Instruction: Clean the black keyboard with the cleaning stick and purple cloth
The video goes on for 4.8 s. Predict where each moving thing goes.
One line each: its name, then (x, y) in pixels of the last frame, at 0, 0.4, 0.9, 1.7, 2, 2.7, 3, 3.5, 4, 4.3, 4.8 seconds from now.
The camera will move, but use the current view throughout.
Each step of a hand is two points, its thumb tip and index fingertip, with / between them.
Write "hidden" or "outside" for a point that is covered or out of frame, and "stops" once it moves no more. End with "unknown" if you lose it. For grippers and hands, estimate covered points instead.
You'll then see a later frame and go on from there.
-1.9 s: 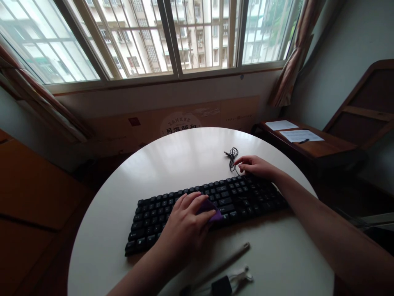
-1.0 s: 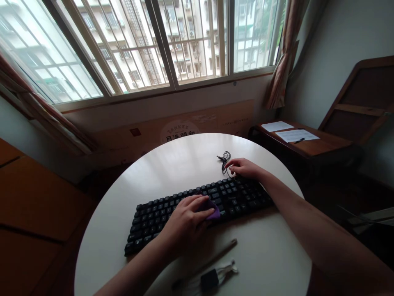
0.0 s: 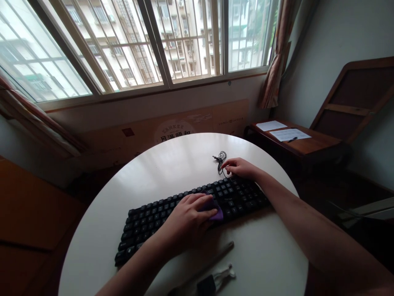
purple cloth: (214, 210) (226, 207) (226, 206) (217, 185) (215, 188) (221, 204) (218, 199) (211, 181) (234, 204) stops
left hand: (210, 221)/(220, 214) (227, 212)/(227, 213) (222, 210)/(226, 213) (215, 191)/(220, 193) (220, 200)/(225, 205) (225, 223)/(226, 231) (214, 195)/(212, 207) (205, 188)/(209, 184) (212, 240)/(216, 196) (216, 238)/(218, 195) (218, 236)/(218, 194)
right hand: (226, 169)/(221, 169) (226, 169)/(221, 169) (227, 170)/(222, 170) (227, 170)/(222, 170) (227, 170)/(222, 170) (227, 171)/(222, 171) (227, 161)/(222, 159) (205, 198)/(206, 189) (237, 213)/(236, 212) (230, 208)/(229, 204) (236, 205)/(234, 201)

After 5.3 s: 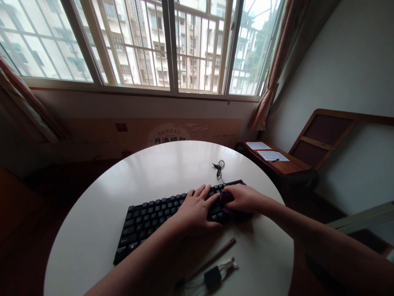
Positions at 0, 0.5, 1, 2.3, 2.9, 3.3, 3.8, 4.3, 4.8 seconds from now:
purple cloth: (228, 204) (236, 199) (236, 199) (236, 192) (245, 194) (244, 193) (242, 194) (246, 194) (248, 194)
right hand: (227, 205)/(226, 200) (238, 203)/(236, 202) (234, 201)/(232, 199) (242, 196)/(242, 203) (246, 205)/(239, 201) (246, 205)/(240, 201) (247, 204)/(241, 199) (255, 196)/(249, 195) (256, 198)/(251, 189)

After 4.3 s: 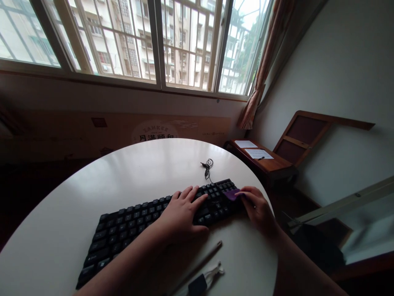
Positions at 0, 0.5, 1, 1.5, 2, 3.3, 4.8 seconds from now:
purple cloth: (233, 196) (235, 195) (233, 196) (262, 192) (240, 195) (246, 197) (246, 204)
right hand: (243, 198)/(237, 196) (244, 199)/(239, 190) (242, 203)/(233, 194) (268, 188)/(270, 186) (247, 202)/(239, 198) (251, 201)/(245, 200) (254, 214)/(244, 210)

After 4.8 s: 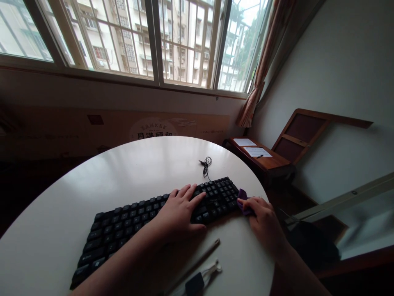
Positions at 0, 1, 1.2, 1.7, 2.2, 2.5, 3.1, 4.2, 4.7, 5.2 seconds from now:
purple cloth: (244, 202) (235, 206) (235, 202) (242, 200) (246, 197) (229, 198) (235, 201) (234, 201) (233, 205) (234, 218)
right hand: (252, 212)/(242, 208) (243, 215)/(229, 210) (240, 211)/(231, 210) (244, 204)/(241, 205) (249, 197)/(248, 195) (227, 206)/(225, 206) (229, 216)/(221, 207) (230, 217)/(224, 208) (231, 209)/(221, 206) (226, 212)/(221, 209)

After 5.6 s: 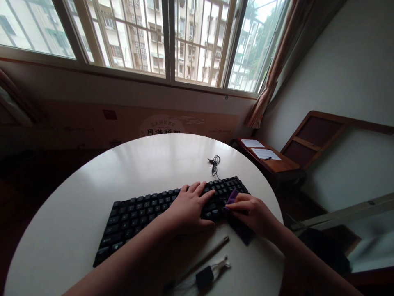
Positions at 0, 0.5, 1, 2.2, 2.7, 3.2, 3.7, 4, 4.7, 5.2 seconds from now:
purple cloth: (238, 215) (232, 223) (230, 218) (233, 215) (234, 214) (232, 212) (220, 222) (224, 221) (221, 215) (224, 214)
black keyboard: (182, 208) (182, 208) (182, 208) (182, 208) (182, 208) (182, 208) (185, 211) (185, 210) (195, 200) (196, 200)
right hand: (232, 211)/(226, 208) (223, 214)/(220, 212) (227, 208)/(219, 201) (232, 210)/(226, 208) (233, 212)/(227, 210) (234, 211)/(226, 208) (217, 219)/(216, 220) (220, 216)/(219, 217) (218, 210)/(217, 211) (219, 209)/(219, 210)

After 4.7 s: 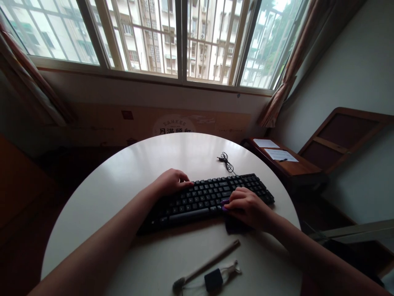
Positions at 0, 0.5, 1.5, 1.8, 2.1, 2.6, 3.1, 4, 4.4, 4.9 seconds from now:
purple cloth: (231, 216) (234, 215) (228, 219) (220, 218) (220, 221) (220, 222) (214, 224) (208, 229) (202, 230) (197, 232)
left hand: (193, 185)/(190, 187) (193, 184)/(191, 186) (186, 184)/(175, 189) stops
right hand: (228, 211)/(227, 212) (229, 210)/(229, 211) (223, 210)/(225, 214) (216, 212)/(215, 213) (215, 213)/(217, 216) (216, 214)/(214, 215) (211, 215)/(211, 219) (200, 216)/(203, 221) (194, 219)/(196, 223) (191, 219)/(191, 221)

